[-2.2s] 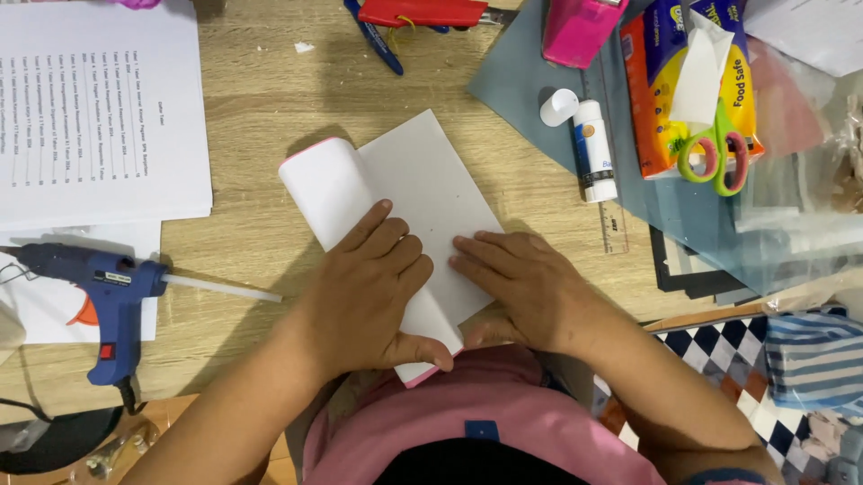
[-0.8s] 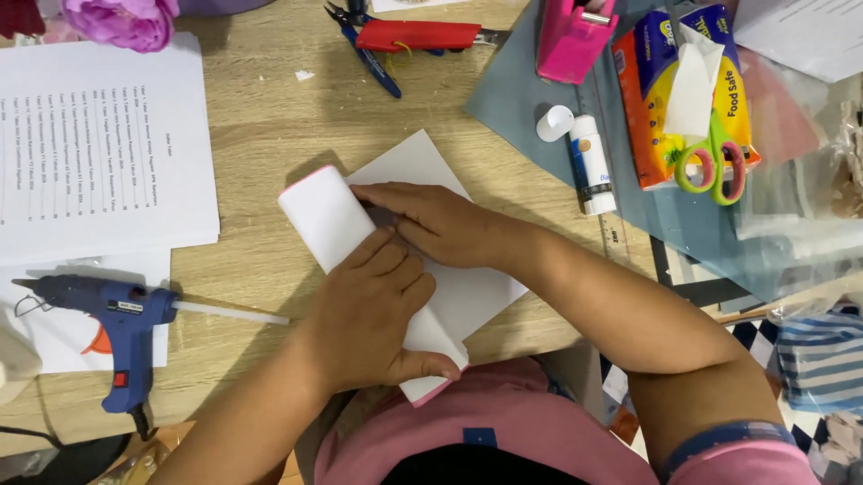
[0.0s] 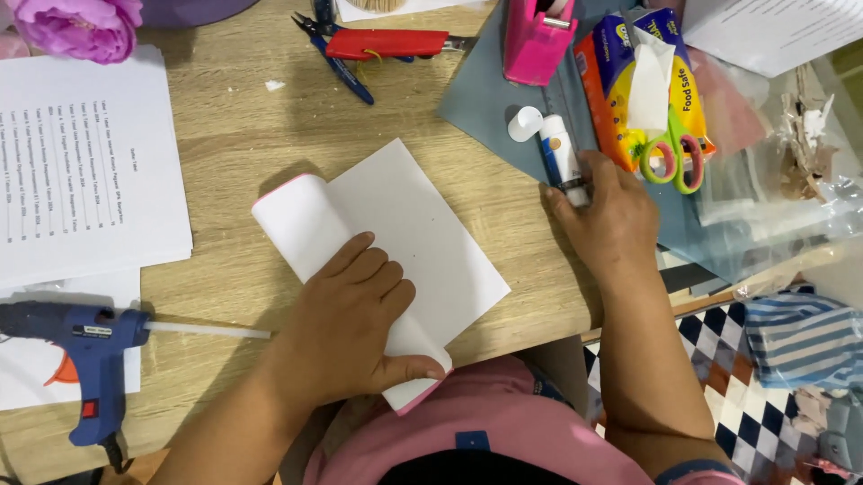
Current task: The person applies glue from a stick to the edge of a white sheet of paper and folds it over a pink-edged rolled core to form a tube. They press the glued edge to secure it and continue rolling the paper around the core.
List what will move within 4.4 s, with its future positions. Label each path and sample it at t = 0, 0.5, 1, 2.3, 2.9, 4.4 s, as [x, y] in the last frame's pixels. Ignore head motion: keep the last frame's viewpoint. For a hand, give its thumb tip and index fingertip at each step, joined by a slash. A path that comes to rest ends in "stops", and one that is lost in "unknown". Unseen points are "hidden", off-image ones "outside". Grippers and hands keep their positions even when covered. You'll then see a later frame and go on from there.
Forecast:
white and blue glue stick: [562, 159] [560, 208] [486, 257] [438, 184] [510, 280] [529, 132]
left hand: [451, 376]/[396, 307] [448, 378]/[398, 307] [446, 377]/[399, 302] [450, 378]/[397, 307] [449, 375]/[396, 306] [464, 342]/[394, 299]
right hand: [550, 192]/[586, 157] [565, 221]/[594, 168] [486, 279]/[481, 234] [436, 204]/[429, 171] [519, 302]/[499, 263] [476, 267]/[490, 246]

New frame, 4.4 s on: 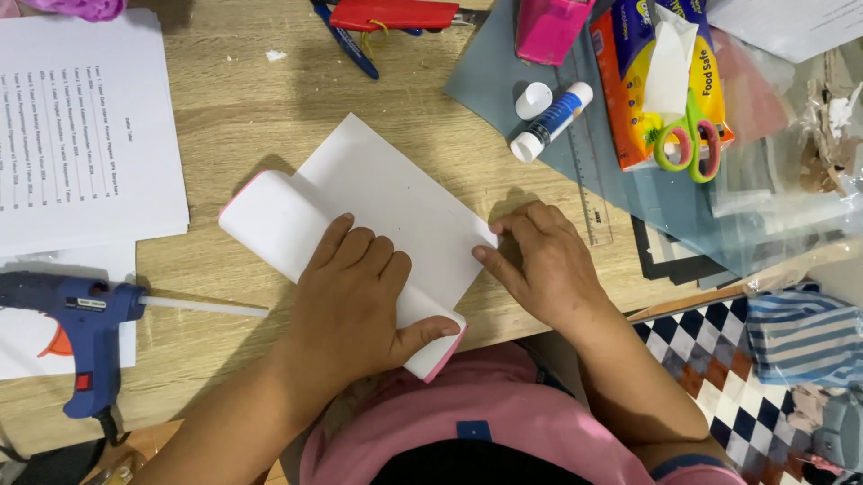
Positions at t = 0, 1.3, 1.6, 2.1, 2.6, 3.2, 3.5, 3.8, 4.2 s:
white paper-wrapped tube with pink-edged core: [348, 269] [387, 298] [410, 300] [412, 288] [407, 280] [403, 281] [394, 279] [391, 274] [390, 252]
left hand: [465, 326]/[394, 281] [396, 377]/[354, 257] [357, 359]/[323, 278] [373, 351]/[330, 272] [367, 319]/[327, 259] [365, 322]/[317, 268] [353, 289]/[289, 270] [393, 319]/[349, 258] [385, 285]/[344, 226]
right hand: [480, 251]/[495, 231] [475, 345]/[484, 294] [504, 334]/[508, 281] [461, 330]/[451, 296] [456, 308]/[447, 263] [465, 318]/[440, 250] [468, 302]/[430, 235] [466, 294]/[422, 226] [443, 279]/[411, 237]

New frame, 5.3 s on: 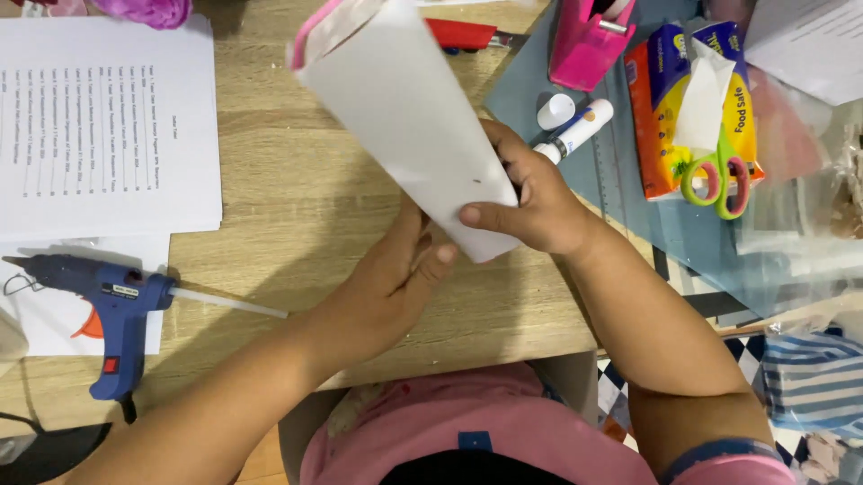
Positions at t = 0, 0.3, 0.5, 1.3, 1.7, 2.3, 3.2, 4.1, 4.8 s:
white paper-wrapped tube with pink-edged core: [409, 128] [540, 142] [511, 145] [316, 59] [303, 60] [360, 82] [346, 69] [525, 122] [505, 144]
left hand: [463, 238]/[445, 168] [451, 202]/[447, 132] [450, 210]/[424, 126] [395, 176]/[367, 110] [356, 147]/[358, 103] [391, 165]/[399, 133] [404, 181]/[391, 130] [467, 234]/[414, 155] [455, 233]/[382, 113]
right hand: [455, 218]/[458, 121] [460, 219]/[451, 171] [441, 229]/[440, 174] [507, 154]/[502, 131] [476, 197]/[489, 145] [463, 186]/[523, 105] [446, 234]/[463, 140] [499, 177]/[562, 94] [506, 173]/[554, 91]

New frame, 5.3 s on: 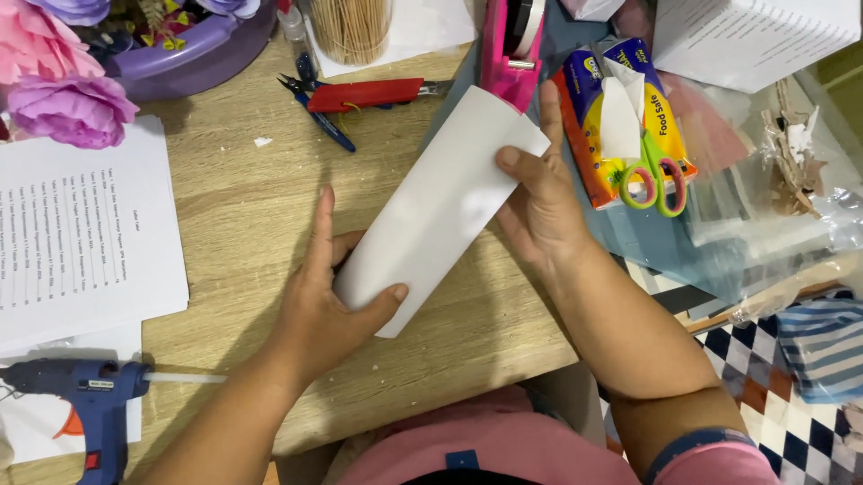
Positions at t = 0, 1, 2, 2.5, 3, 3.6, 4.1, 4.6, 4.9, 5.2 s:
white paper-wrapped tube with pink-edged core: [438, 212] [397, 202] [434, 198] [399, 160] [401, 163] [364, 173] stops
left hand: [401, 294]/[319, 187] [368, 270]/[280, 173] [377, 300]/[259, 181] [238, 277]/[228, 165] [285, 287]/[243, 174] [293, 242]/[201, 178] [263, 216]/[247, 181] [271, 221]/[253, 189] [278, 229]/[255, 196] [281, 232]/[258, 192]
right hand: [499, 154]/[544, 84] [469, 231]/[465, 98] [515, 207]/[513, 96] [558, 138]/[515, 71] [552, 134]/[515, 74] [506, 164]/[480, 99] [464, 187]/[469, 107] [465, 196]/[475, 101] stops

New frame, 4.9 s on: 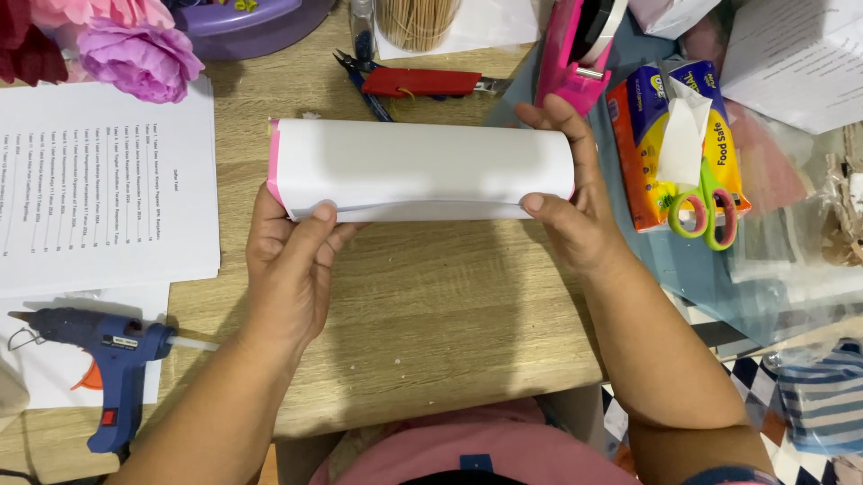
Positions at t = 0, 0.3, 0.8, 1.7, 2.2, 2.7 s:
white and blue glue stick: [570, 180] [570, 180] [570, 180] [615, 140] [383, 237] [409, 238]
left hand: [328, 210]/[307, 173] [331, 214]/[311, 169] [330, 204]/[305, 160] [353, 208]/[320, 155] [357, 213]/[334, 172] [367, 212]/[347, 176]
right hand: [529, 201]/[549, 103] [529, 198]/[546, 103] [597, 168]/[569, 146] [619, 163]/[664, 121] [401, 270]/[418, 231] [417, 280]/[431, 247]

